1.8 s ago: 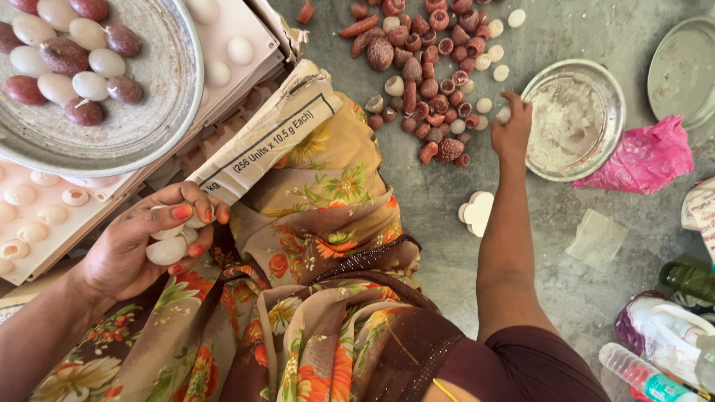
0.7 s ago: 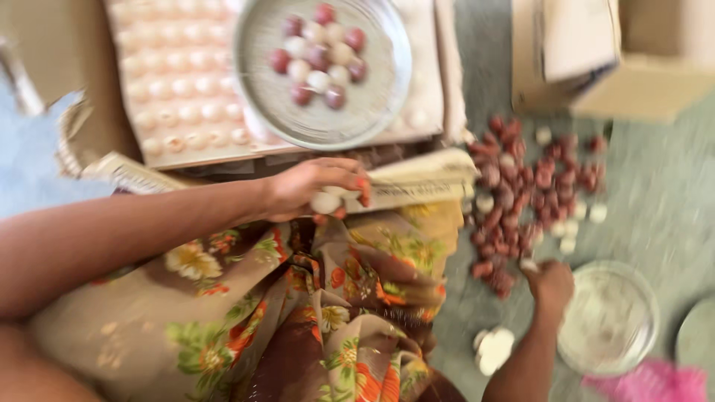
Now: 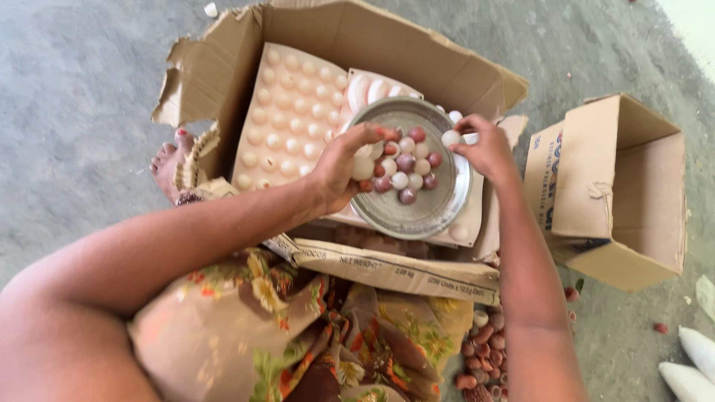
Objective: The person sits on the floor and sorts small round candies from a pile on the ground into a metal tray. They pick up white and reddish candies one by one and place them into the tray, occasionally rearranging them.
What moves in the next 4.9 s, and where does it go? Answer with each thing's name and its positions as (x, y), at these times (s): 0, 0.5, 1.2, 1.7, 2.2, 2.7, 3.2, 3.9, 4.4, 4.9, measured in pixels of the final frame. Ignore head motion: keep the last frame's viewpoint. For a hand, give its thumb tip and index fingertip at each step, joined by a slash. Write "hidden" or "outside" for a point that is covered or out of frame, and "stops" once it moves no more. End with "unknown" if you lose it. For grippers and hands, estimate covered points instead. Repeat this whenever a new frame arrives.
round white candy: (451, 138) (438, 130) (434, 122) stops
round white candy: hidden hidden (470, 117) (434, 94) (403, 102) (380, 101) (380, 112) (382, 118) stops
round white candy: hidden hidden (485, 127) (454, 103) hidden hidden hidden (426, 87) (418, 100) (415, 110)
left hand: (380, 134)/(392, 138) (365, 130)/(374, 133) (372, 137)/(382, 140) (375, 137)/(384, 141) (373, 136)/(384, 138) stops
right hand: (451, 148)/(459, 129) (446, 146)/(446, 126) (479, 112)/(474, 106) (455, 95)/(440, 89) (400, 98)/(401, 92) (374, 117)/(378, 101) (384, 119)/(384, 111) (418, 97)/(416, 81) (421, 109)/(411, 93) (415, 111)/(411, 102)

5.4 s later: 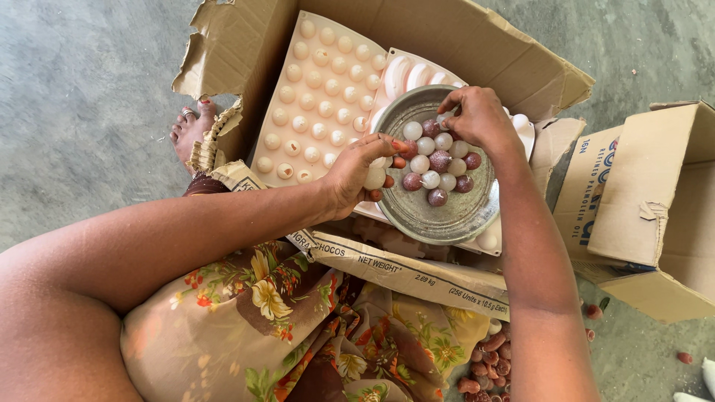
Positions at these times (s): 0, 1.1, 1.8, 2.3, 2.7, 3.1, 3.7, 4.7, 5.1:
first handful of white candies: (377, 174) (361, 154) (361, 160) (387, 169) (391, 165) (391, 169) (382, 167) hidden hidden
round white candy: hidden hidden hidden hidden (430, 192) (414, 195) (406, 198) stops
round white candy: hidden hidden hidden hidden (447, 199) hidden hidden (449, 204) (433, 217)
left hand: (396, 148)/(405, 149) (371, 121)/(364, 106) (375, 126)/(371, 119) (396, 140)/(410, 150) (401, 146)/(405, 152) (402, 152)/(405, 157) (395, 150)/(394, 158) (396, 208)/(404, 187) (391, 209)/(399, 186)
right hand: (445, 124)/(442, 110) (400, 177)/(395, 159) (402, 176)/(398, 170) (397, 183)/(400, 157) (424, 203)/(432, 182) (418, 206)/(425, 193) (413, 216)/(412, 204) (443, 207)/(452, 196) (422, 226)/(434, 214)

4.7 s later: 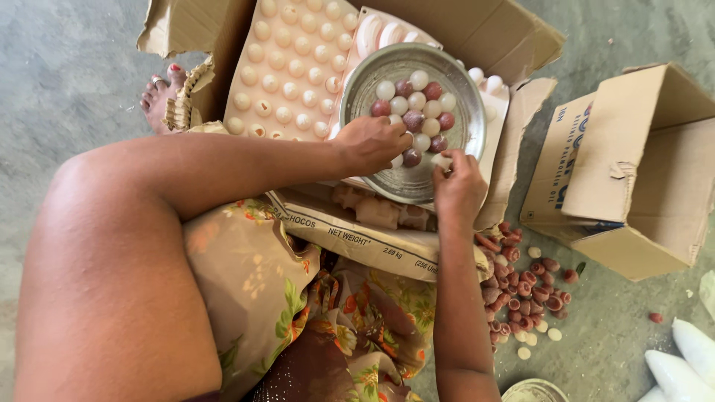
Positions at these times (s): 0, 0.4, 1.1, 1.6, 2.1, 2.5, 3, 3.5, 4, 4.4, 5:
round white candy: (385, 90) (385, 90) (385, 90) (385, 90) (389, 92) (391, 93) (391, 94) (406, 77) stops
round white candy: (440, 162) (425, 175) (428, 161) (431, 162) stops
round white candy: hidden hidden hidden (411, 174) (469, 136) (458, 138) (449, 152) stops
left hand: (389, 166)/(397, 144) (384, 168)/(391, 144) (408, 156)/(396, 143) (417, 127)/(426, 141) (398, 134)/(401, 96) (394, 144)/(401, 106) (390, 161)/(402, 97) (385, 164)/(388, 93) (385, 162)/(384, 81) (391, 161)/(390, 67) (379, 162)/(386, 70)
right hand: (434, 165)/(443, 153) (414, 184)/(426, 171) (435, 169)/(444, 163) (397, 182)/(410, 157) (466, 143)/(479, 127) (457, 147)/(468, 132) (471, 135)/(480, 102) (449, 105)/(455, 83) (451, 115)/(474, 73) (407, 174)/(445, 91) (416, 168)/(465, 91)

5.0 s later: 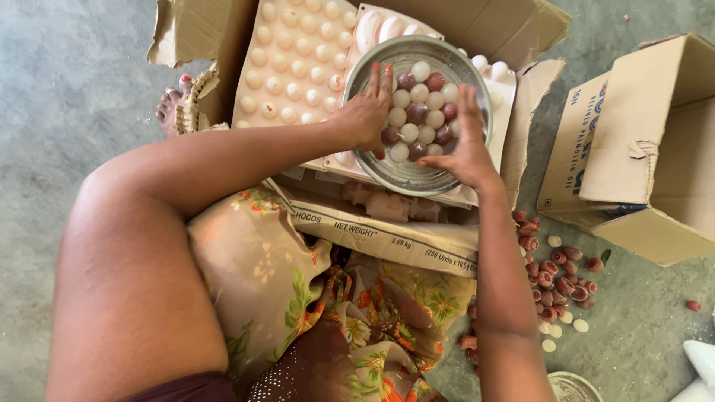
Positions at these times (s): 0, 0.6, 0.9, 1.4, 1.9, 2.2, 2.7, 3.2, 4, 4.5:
second handful of white candies: hidden hidden hidden hidden hidden hidden (562, 322) (492, 239) (404, 199) (400, 201)
left hand: (381, 161)/(384, 71) (393, 164)/(387, 79) (395, 161)/(394, 83) (399, 171)/(440, 86) (403, 181)/(460, 110) (395, 170)/(454, 101) (412, 169)/(463, 108) (484, 176)/(463, 208) (426, 189)/(412, 206) (428, 197)/(418, 205)
right hand: (418, 166)/(462, 87) (431, 165)/(470, 112) (442, 163)/(477, 112) (574, 243)/(614, 238) (540, 326)/(565, 324) (551, 314)/(568, 304) (561, 320)/(574, 317) (505, 263)/(510, 246) (576, 310)/(588, 305) (536, 321)/(551, 317)

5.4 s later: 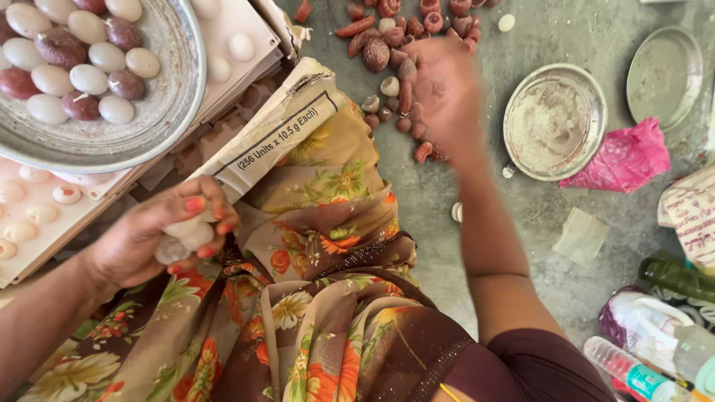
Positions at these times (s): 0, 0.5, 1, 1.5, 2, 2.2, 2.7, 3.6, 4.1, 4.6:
second handful of white candies: (185, 237) (149, 227) (134, 229) (122, 225) (102, 226) (95, 226) (63, 253) (63, 213) (28, 224) (9, 216)
round white candy: hidden hidden hidden hidden (507, 76) (519, 59) (502, 41) outside outside outside
left hand: (195, 201)/(216, 212) (153, 187)/(173, 197) (135, 188)/(156, 197) (124, 184)/(144, 192) (100, 184)/(121, 197) (92, 184)/(114, 193) (58, 208)/(86, 208) (1, 170)/(81, 184) outside outside
right hand: (427, 93)/(416, 66) (489, 113)/(492, 98) (473, 87)/(478, 81) (465, 92)/(472, 81) (516, 74)/(511, 65) (560, 53)/(538, 59) outside/(505, 2) outside outside outside

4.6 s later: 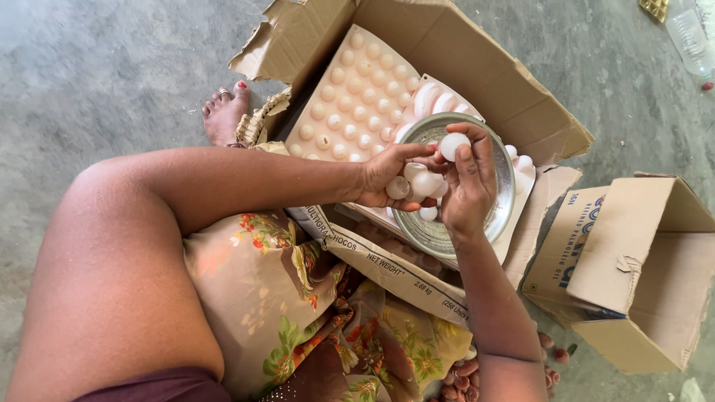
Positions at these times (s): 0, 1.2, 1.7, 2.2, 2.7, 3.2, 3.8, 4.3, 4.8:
second handful of white candies: (416, 182) (403, 175) (404, 176) (404, 175) (404, 183) (405, 175) (400, 177) (400, 181) (389, 190)
round white candy: (454, 146) (452, 127) (452, 132) (463, 126) (471, 117) stops
round white candy: hidden hidden hidden hidden (427, 179) (528, 162) (499, 175) (497, 167) (497, 167)
left hand: (435, 144)/(446, 172) (418, 165)/(422, 162) (422, 166)/(426, 164) (419, 164)/(423, 162) (423, 171)/(426, 171) (427, 159)/(430, 165) (421, 160)/(423, 165) (416, 156)/(424, 174) (417, 160)/(412, 195)
right hand: (468, 145)/(458, 129) (449, 134)/(452, 121) (452, 136)/(451, 126) (457, 143)/(456, 131) (429, 190)/(433, 166) (519, 169)/(538, 151) (502, 182)/(503, 162) (425, 192)/(433, 166) (394, 201)/(410, 170)

